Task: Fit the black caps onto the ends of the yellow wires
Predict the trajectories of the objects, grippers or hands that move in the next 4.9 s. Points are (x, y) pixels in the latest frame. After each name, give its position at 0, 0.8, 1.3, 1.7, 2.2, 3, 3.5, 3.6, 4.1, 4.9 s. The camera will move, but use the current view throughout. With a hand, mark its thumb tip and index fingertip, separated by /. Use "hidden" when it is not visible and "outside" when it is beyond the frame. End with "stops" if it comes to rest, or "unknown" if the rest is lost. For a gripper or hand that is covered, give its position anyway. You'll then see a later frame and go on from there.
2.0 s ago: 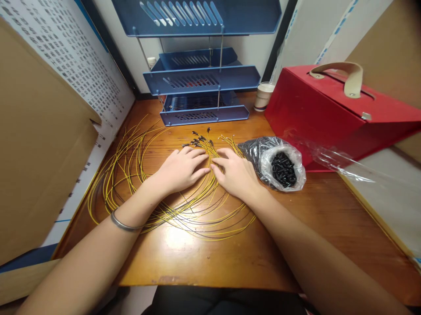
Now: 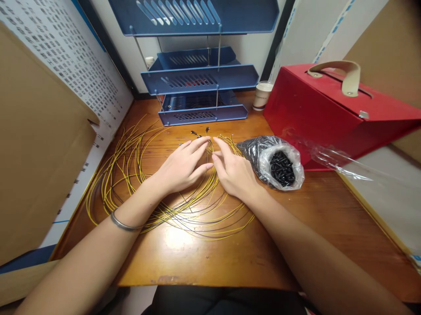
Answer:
small black cap: hidden (191, 144) (196, 148) (203, 151) stops
left hand: (212, 165)/(211, 146) (200, 150)/(198, 136) (201, 152)/(202, 146) (205, 155)/(204, 149) (206, 156)/(207, 151) (204, 153)/(206, 151) (204, 151)/(205, 150) stops
right hand: (216, 156)/(213, 138) (218, 156)/(211, 140) (223, 152)/(216, 142) (216, 154)/(213, 157) (217, 153)/(214, 157) (217, 153)/(214, 157) (217, 153)/(215, 155) (218, 153)/(215, 156) stops

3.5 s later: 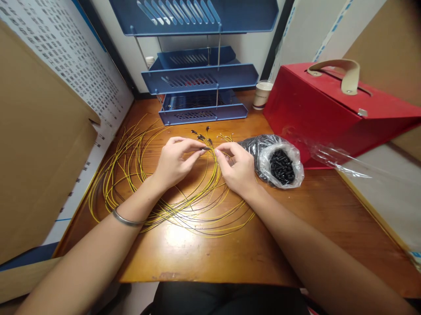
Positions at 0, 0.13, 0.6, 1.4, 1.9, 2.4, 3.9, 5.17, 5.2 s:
right hand: (218, 151)/(216, 154) (218, 151)/(216, 154) (217, 152)/(215, 154) (217, 154)/(215, 157) (216, 154)/(214, 157) (212, 155)/(211, 156) (214, 154)/(212, 154) (209, 156)/(209, 154) (208, 157)/(209, 154)

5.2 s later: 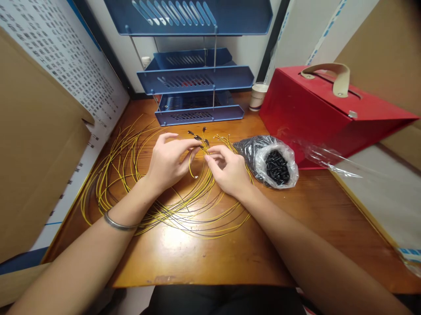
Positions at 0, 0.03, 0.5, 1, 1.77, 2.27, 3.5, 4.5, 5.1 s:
bundle of yellow wires: (159, 210) (159, 210) (159, 210) (159, 210) (159, 210) hidden (149, 205) (136, 195) (136, 195)
single yellow wire: (205, 154) (205, 154) (210, 150) (215, 146) (218, 147) (220, 147) (214, 149) (218, 152) (216, 154)
small black cap: (199, 145) (199, 145) (200, 148) (203, 146) (210, 146) (212, 145) (203, 149) (210, 152) (209, 154)
left hand: (198, 150)/(201, 147) (197, 150)/(200, 146) (199, 153)/(201, 149) (193, 153)/(194, 144) (169, 179)/(166, 182) unknown
right hand: (206, 157)/(206, 155) (205, 158)/(205, 155) (213, 150)/(213, 154) (217, 148)/(216, 151) (221, 148)/(220, 151) (221, 147)/(221, 151) (216, 150)/(215, 154) (219, 151)/(221, 155) (216, 154)/(220, 159)

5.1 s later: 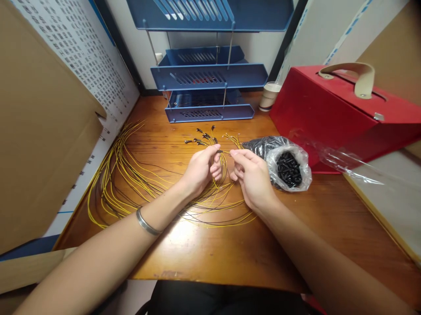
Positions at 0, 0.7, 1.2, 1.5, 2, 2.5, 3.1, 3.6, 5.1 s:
left hand: (220, 145)/(216, 162) (217, 140)/(209, 160) (226, 143)/(215, 164) (222, 143)/(212, 163) (220, 142)/(211, 162) (221, 147)/(213, 164) (217, 143)/(211, 162) (221, 147)/(213, 165) (228, 149)/(214, 166)
right hand: (228, 151)/(231, 157) (234, 152)/(233, 154) (229, 155)/(231, 163) (232, 152)/(235, 165) (229, 153)/(230, 165) (228, 155)/(231, 166) (229, 152)/(229, 164) (230, 153)/(230, 165) (227, 155)/(233, 167)

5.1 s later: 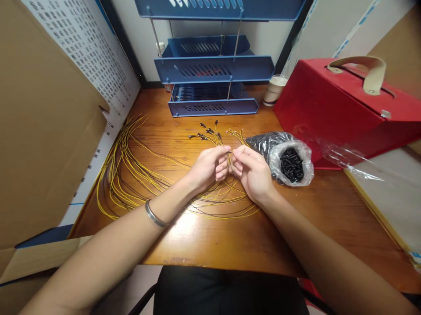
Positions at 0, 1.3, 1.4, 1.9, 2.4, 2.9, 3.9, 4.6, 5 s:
right hand: (232, 151)/(238, 163) (233, 151)/(234, 161) (233, 151)/(234, 159) (230, 149)/(231, 157) (231, 151)/(233, 161) stops

